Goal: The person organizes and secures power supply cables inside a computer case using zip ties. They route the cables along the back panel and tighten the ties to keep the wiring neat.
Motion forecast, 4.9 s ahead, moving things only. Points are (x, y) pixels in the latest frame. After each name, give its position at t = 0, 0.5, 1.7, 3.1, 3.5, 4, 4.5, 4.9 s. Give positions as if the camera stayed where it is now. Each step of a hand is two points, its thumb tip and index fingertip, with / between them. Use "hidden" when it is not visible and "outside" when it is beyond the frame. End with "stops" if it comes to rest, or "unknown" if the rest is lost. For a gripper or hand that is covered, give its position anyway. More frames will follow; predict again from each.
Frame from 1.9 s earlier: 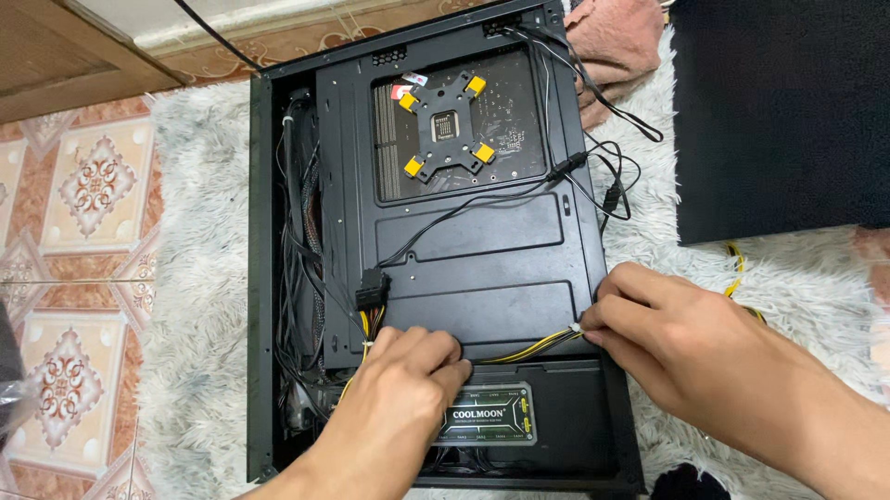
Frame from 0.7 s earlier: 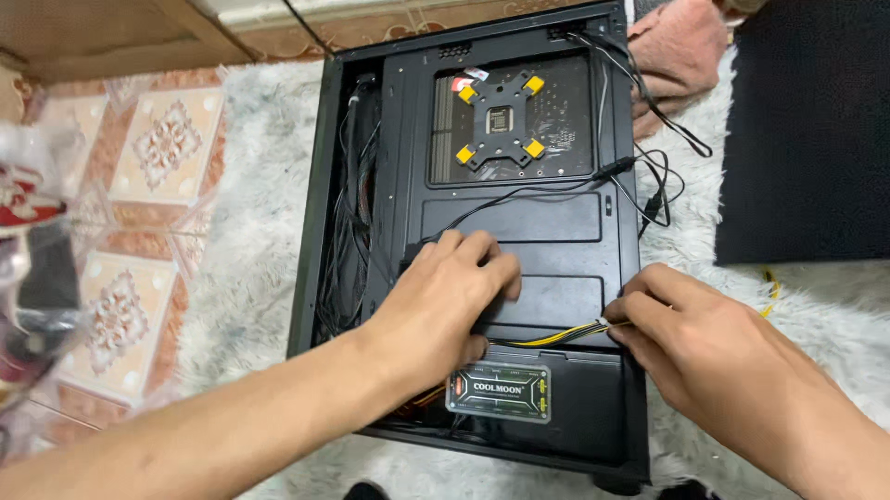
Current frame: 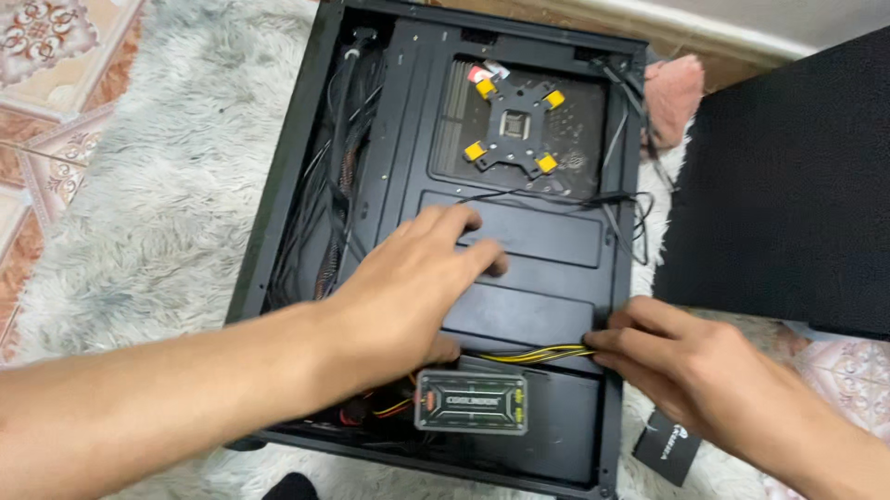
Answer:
yellow and black power cable: (567, 351) (525, 358) (632, 335) (531, 356) (580, 352) (584, 354) (586, 353) (598, 352)
left hand: (447, 360)/(497, 267) (461, 370)/(518, 273) (396, 439)/(443, 349) (455, 445)/(418, 419) (507, 359)/(471, 368) (480, 364)/(478, 371) (515, 367)/(543, 350) (576, 346)/(566, 356)
right hand: (604, 364)/(588, 350) (552, 377)/(534, 338) (529, 403)/(489, 350) (603, 374)/(548, 346) (629, 365)/(599, 341) (614, 356)/(609, 353) (611, 361)/(612, 356) (613, 365)/(607, 355)

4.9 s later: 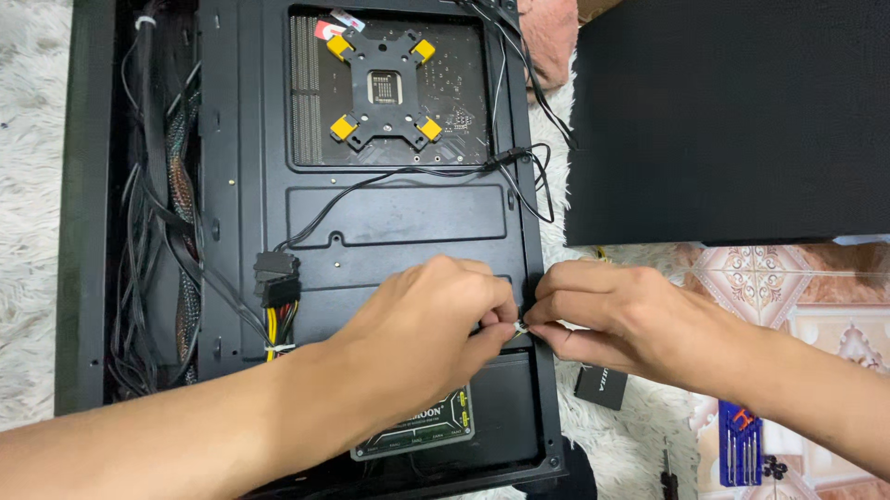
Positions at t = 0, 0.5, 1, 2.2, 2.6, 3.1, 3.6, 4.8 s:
yellow and black power cable: (521, 328) (526, 326) (528, 325) (530, 331) (574, 300) (531, 328) (538, 327) (587, 263)
left hand: (499, 326)/(491, 339) (497, 340)/(496, 338) (516, 337)/(497, 347) (522, 346)/(512, 352) (517, 345)/(518, 348) (516, 343)/(517, 346) (494, 345)/(493, 325) (578, 335)/(566, 268)
right hand: (538, 340)/(531, 330) (547, 338)/(534, 327) (548, 334)/(543, 333) (538, 336)/(520, 339) (542, 342)/(510, 334) (535, 345)/(524, 333) (548, 352)/(516, 292) (668, 189)/(684, 217)

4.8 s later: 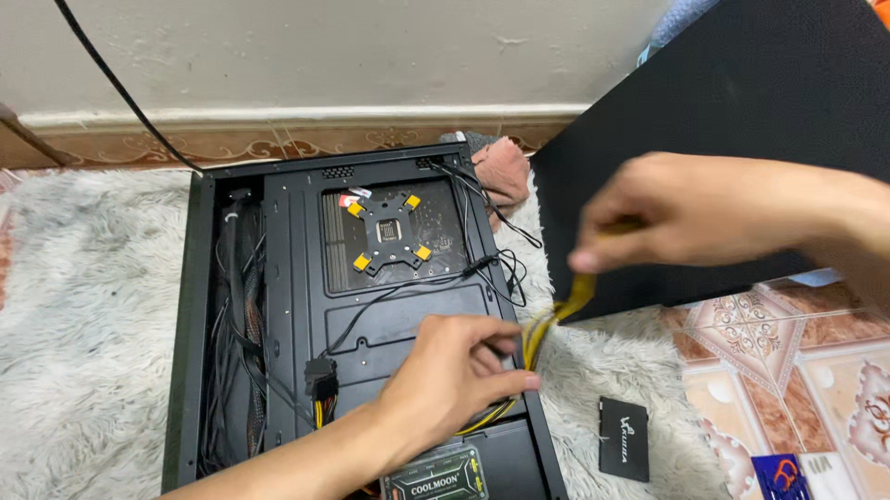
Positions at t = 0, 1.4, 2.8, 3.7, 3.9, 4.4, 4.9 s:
yellow and black power cable: (540, 331) (494, 283) (503, 304) (500, 302) (501, 302) (497, 303) (506, 301)
left hand: (543, 386)/(531, 337) (503, 384)/(500, 377) (379, 472)/(486, 377) outside/(406, 436) outside/(409, 436) (458, 469)/outside outside/(417, 438)
right hand: (574, 272)/(598, 287) (470, 214)/(476, 206) (476, 224)/(471, 215) (487, 219)/(511, 206) (491, 219)/(513, 205) (484, 220)/(499, 211) (486, 224)/(508, 214)

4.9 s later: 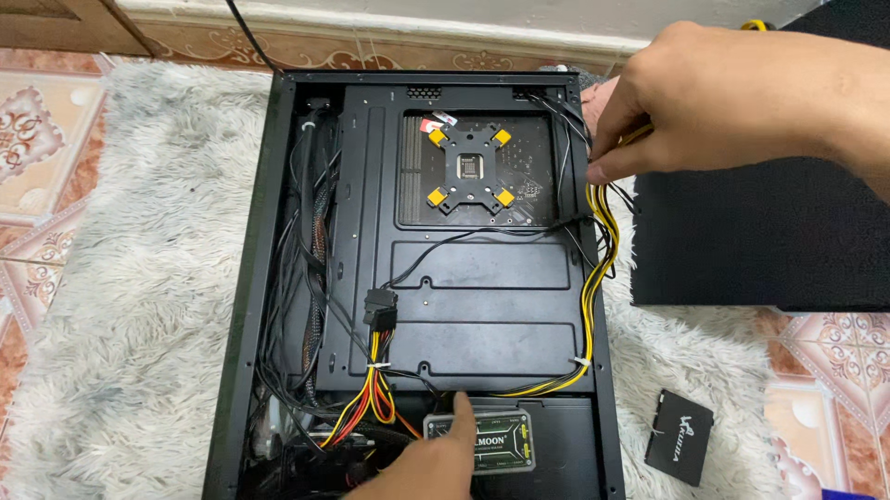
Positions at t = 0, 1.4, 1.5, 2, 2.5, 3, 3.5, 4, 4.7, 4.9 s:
yellow and black power cable: (595, 275) (600, 290) (604, 290) (629, 304) stops
thin black fan cables with connectors: (572, 222) (568, 219) (571, 211) (573, 154) (508, 152) (500, 152) (528, 160) (530, 168) (572, 146) (573, 156)
left hand: (469, 496)/(466, 396) (535, 228)/(547, 223) (540, 222)/(553, 210) (504, 179)/(516, 159) (440, 143)/(460, 106) (484, 195)/(496, 136) (468, 153)/(489, 155) (490, 144)/(509, 141) (479, 170)/(496, 167) (503, 210)/(520, 193)
right hand: (599, 180)/(627, 172) (640, 180)/(645, 190) (658, 190)/(675, 202) (633, 237)/(578, 203) (524, 222)/(524, 226) (512, 194)/(495, 156) (550, 194)/(529, 182) (557, 192)/(536, 180) (640, 196)/(622, 221) (646, 197)/(598, 178)

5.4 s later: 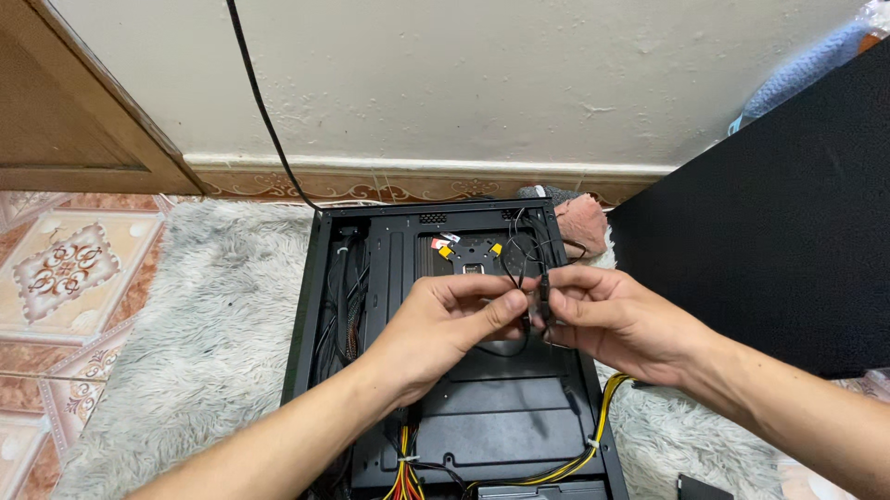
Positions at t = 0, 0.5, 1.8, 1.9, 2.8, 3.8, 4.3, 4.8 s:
thin black fan cables with connectors: (533, 294) (528, 294) (524, 308) (521, 311) (503, 312) (503, 320) (499, 326) (504, 334)
left hand: (523, 296)/(529, 287) (520, 294)/(521, 278) (499, 329)/(512, 304) (497, 327)/(507, 303) (489, 326)/(492, 316) (498, 337)/(511, 319) (482, 338)/(494, 327) (489, 353)/(496, 333)
right hand: (555, 296)/(535, 286) (537, 306)/(534, 287) (568, 279)/(559, 284) (558, 272)/(542, 272) (534, 300)/(522, 302) (518, 322)/(507, 322) (526, 332)/(516, 328) (529, 337)/(516, 334)

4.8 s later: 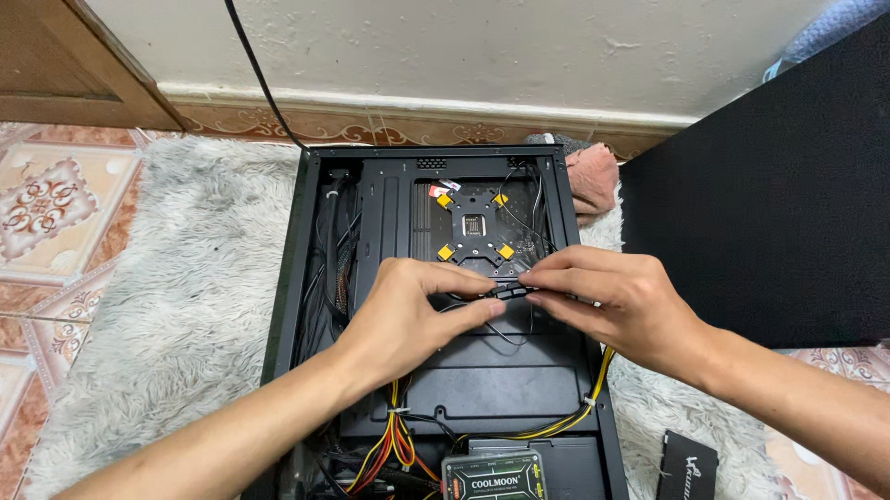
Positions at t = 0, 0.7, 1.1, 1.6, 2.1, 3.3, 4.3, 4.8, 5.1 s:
thin black fan cables with connectors: (510, 289) (507, 295) (509, 302) (520, 286) (520, 250) (515, 254) (491, 313) (481, 315) (494, 309)
left hand: (493, 308)/(501, 287) (487, 310)/(503, 296) (493, 319)/(506, 307) (405, 237)/(431, 240) (457, 241)/(491, 276) (437, 290)/(451, 280) (437, 278)/(409, 316) (495, 341)/(472, 245) (496, 334)/(513, 310)
right hand: (537, 293)/(524, 289) (535, 297)/(529, 287) (530, 308)/(518, 293) (546, 300)/(541, 273) (561, 263)/(558, 235) (543, 261)/(542, 243) (519, 320)/(532, 315) (496, 326)/(518, 329) (501, 326)/(513, 327)

